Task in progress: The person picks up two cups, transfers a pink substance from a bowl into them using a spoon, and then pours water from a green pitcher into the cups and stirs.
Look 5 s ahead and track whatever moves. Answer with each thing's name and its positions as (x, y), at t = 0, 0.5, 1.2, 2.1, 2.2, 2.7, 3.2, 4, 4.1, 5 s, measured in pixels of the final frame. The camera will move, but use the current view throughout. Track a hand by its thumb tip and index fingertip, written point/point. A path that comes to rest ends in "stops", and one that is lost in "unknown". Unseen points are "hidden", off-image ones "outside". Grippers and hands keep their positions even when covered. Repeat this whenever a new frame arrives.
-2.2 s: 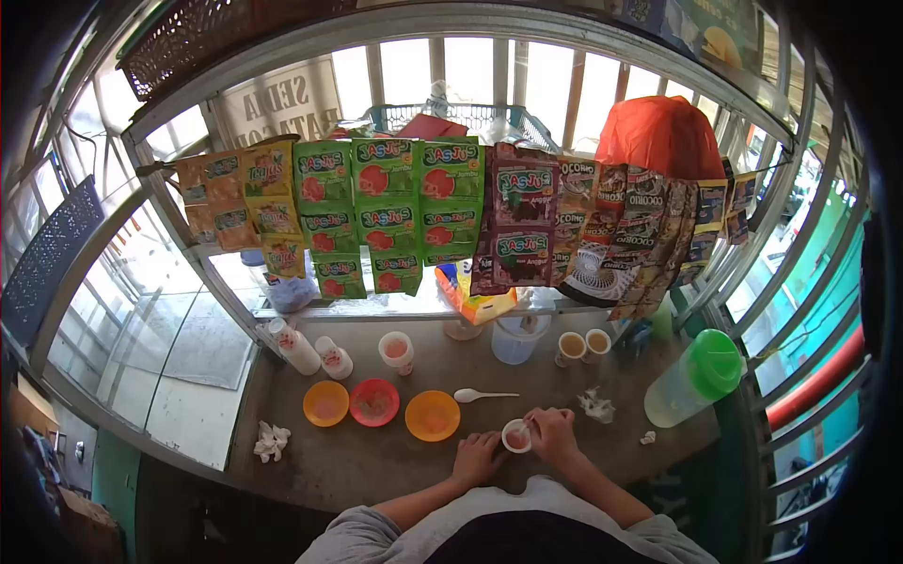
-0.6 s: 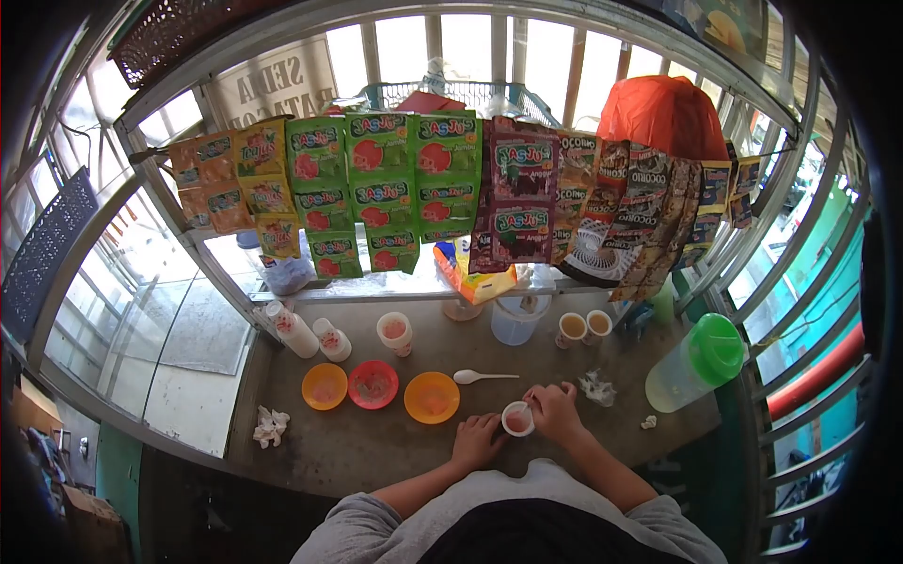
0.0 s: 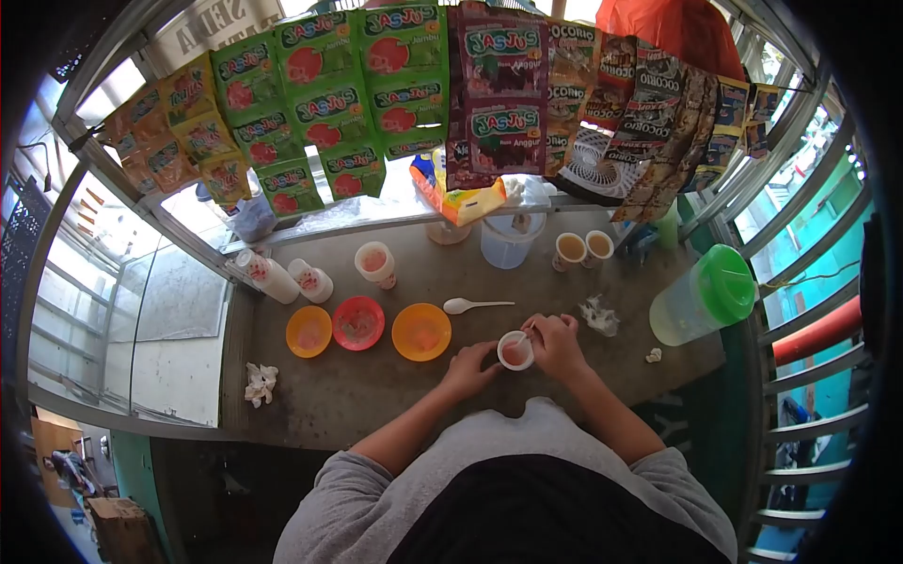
white plastic cup with red dots: (374, 261) (374, 257) (376, 258) (370, 257) (367, 256) (356, 273) (431, 374) (403, 443) (389, 445) (306, 374)
white plastic cup with red dots: hidden hidden hidden (376, 269) (374, 267) (376, 277) (453, 375) (458, 346) (451, 344) (380, 249)
left hand: (499, 366)/(497, 344) (390, 275)/(382, 254) (383, 270)/(372, 248) (376, 272)/(359, 234) (373, 272)/(354, 231) (357, 294)/(327, 247) (425, 404)/(401, 364) (399, 479)/(370, 446) (384, 479)/(357, 447) (289, 400)/(291, 378)
right hand: (530, 333)/(526, 332) (535, 345)/(534, 340) (539, 354)/(537, 349) (536, 359)/(535, 351) (537, 354)/(536, 346) (522, 337)/(518, 328) (472, 369)/(455, 344) (478, 368)/(451, 335) (460, 366)/(435, 335) (381, 260)/(388, 233)

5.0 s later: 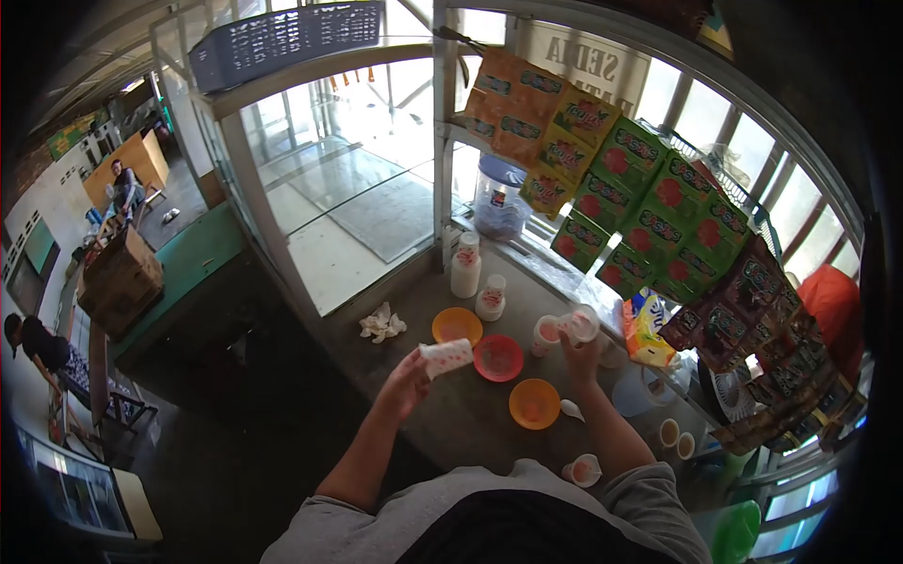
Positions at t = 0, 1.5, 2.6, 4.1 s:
white plastic cup with red dots: (581, 471) (574, 466) (619, 468) (626, 466)
white plastic cup with red dots: (446, 357) (642, 475) (638, 486) (638, 486)
white plastic spoon: hidden (599, 470) (650, 477) (639, 477)
left hand: (421, 362)/(427, 348) (581, 489)/(578, 450) (620, 487)/(630, 459) (626, 483)/(638, 458)
right hand: (562, 334)/(580, 321) (638, 483)/(663, 461) (662, 483)/(663, 478) (651, 483)/(646, 478)

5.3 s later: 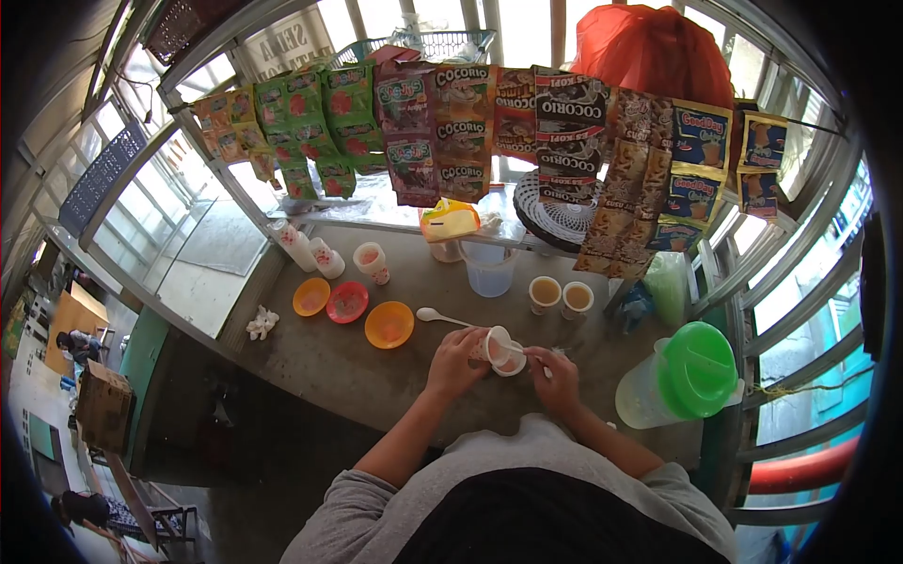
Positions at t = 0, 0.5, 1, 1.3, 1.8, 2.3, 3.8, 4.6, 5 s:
white plastic spoon: (515, 351) (521, 346) (529, 347) (514, 351) (527, 345) (527, 350) (515, 351) (535, 348) (530, 356)
right hand: (533, 360)/(529, 353) (549, 345)/(540, 344) (555, 361)/(552, 352) (528, 352)/(521, 348) (561, 351)/(554, 346) (545, 359)/(542, 353) (532, 354)/(525, 351) (570, 360)/(566, 354) (563, 355)/(557, 353)

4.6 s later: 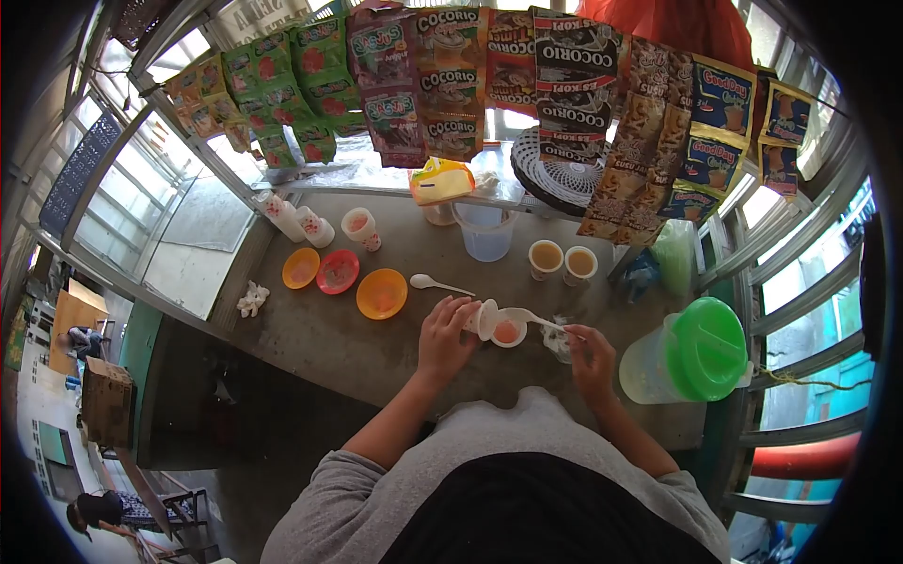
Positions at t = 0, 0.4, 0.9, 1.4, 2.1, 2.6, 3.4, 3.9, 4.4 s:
white plastic cup with red dots: (481, 320) (480, 316) (482, 315) (482, 312) (481, 309) (488, 306) (465, 319) (437, 362) (373, 349)
white plastic spoon: (536, 320) (530, 327) (529, 328) (534, 320) (531, 327) (534, 325) (534, 329) (452, 365) (363, 347)
left hand: (475, 332)/(477, 304) (471, 329)/(478, 302) (473, 328)/(482, 301) (475, 327)/(480, 298) (476, 324)/(487, 301) (480, 322)/(496, 302) (465, 336)/(456, 303) (436, 374)/(434, 344) (383, 367)/(370, 336)
right hand: (574, 333)/(569, 327) (565, 326)/(559, 323) (565, 328)/(557, 327) (569, 327)/(563, 322) (567, 325)/(558, 324) (570, 326)/(562, 324) (567, 346)/(562, 343) (489, 374)/(483, 375) (395, 345)/(387, 345)

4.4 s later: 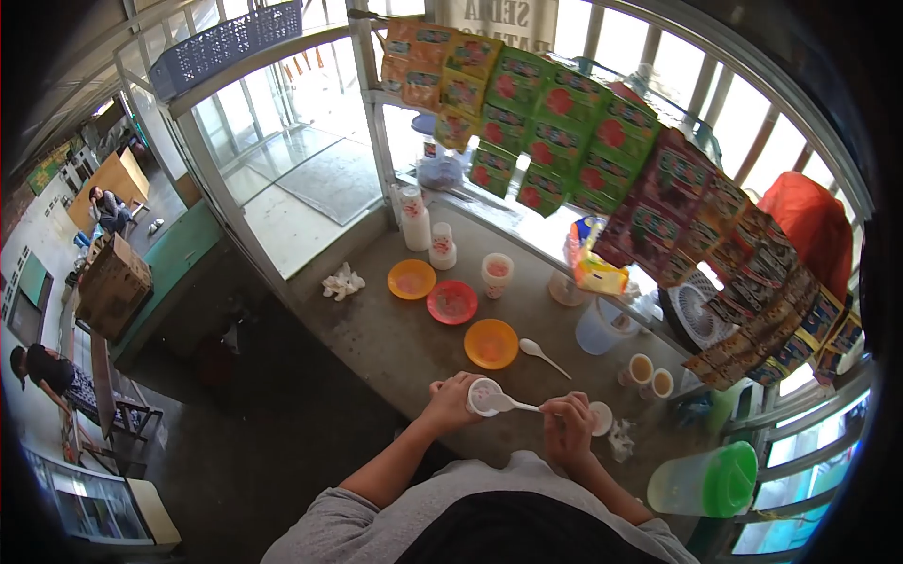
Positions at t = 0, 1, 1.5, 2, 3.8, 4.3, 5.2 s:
white plastic cup with red dots: (483, 398) (374, 291) (380, 290) (388, 286) (578, 474) stops
white plastic spoon: (516, 405) (420, 266) (420, 280) (387, 269) (597, 478) (609, 456) (602, 455)
clear pitcher with green lid: (704, 481) (704, 481) (704, 481) (704, 481) (713, 484) (706, 483) (659, 476)
left hand: (487, 418)/(484, 384) (375, 301)/(371, 289) (382, 300)/(375, 289) (386, 301)/(390, 278) (563, 491)/(592, 459) (571, 482)/(579, 458) (565, 481)/(575, 457)
right hand: (548, 413)/(545, 411) (441, 268)/(438, 268) (447, 279)/(441, 279) (408, 288)/(400, 281) (741, 494)/(748, 486) (744, 489)/(738, 477) (695, 466)/(691, 446)

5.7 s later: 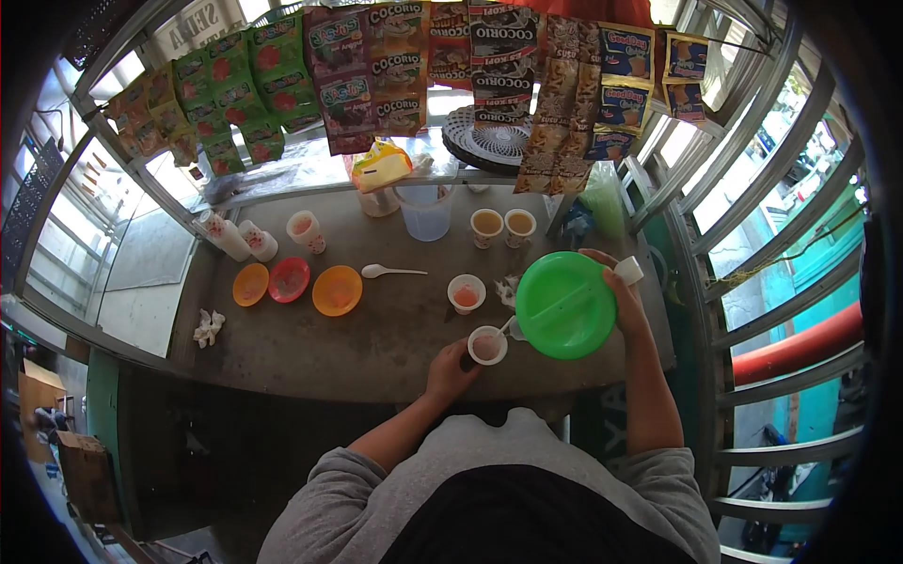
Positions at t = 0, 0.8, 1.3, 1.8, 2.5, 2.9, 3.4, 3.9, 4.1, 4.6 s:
white plastic cup with red dots: (487, 347) (488, 343) (482, 343) (457, 347) (456, 350) (456, 351) (434, 361) (330, 368) (289, 364) (242, 343)
white plastic spoon: (504, 327) (502, 319) (497, 320) (476, 329) (464, 343) (455, 348) (425, 355) (307, 358) (261, 347) (249, 282)
clear pitcher with green lid: (564, 305) (616, 281) (634, 280) stops
left hand: (480, 366)/(474, 340) (485, 362)/(475, 337) (483, 360)/(470, 335) (463, 364)/(450, 335) (457, 368)/(446, 342) (467, 370)/(452, 342) (444, 374)/(429, 344) (344, 375)/(319, 351) (303, 374)/(274, 356) (248, 353)/(233, 336)
right hand: (606, 271)/(586, 256) (666, 253)/(644, 241) (691, 267)/(676, 261) (523, 355)/(527, 337) (470, 337)/(470, 335) (462, 340)/(460, 338) (436, 355)/(432, 349) (315, 348)/(312, 345) (267, 331)/(266, 329) (263, 259)/(264, 264)

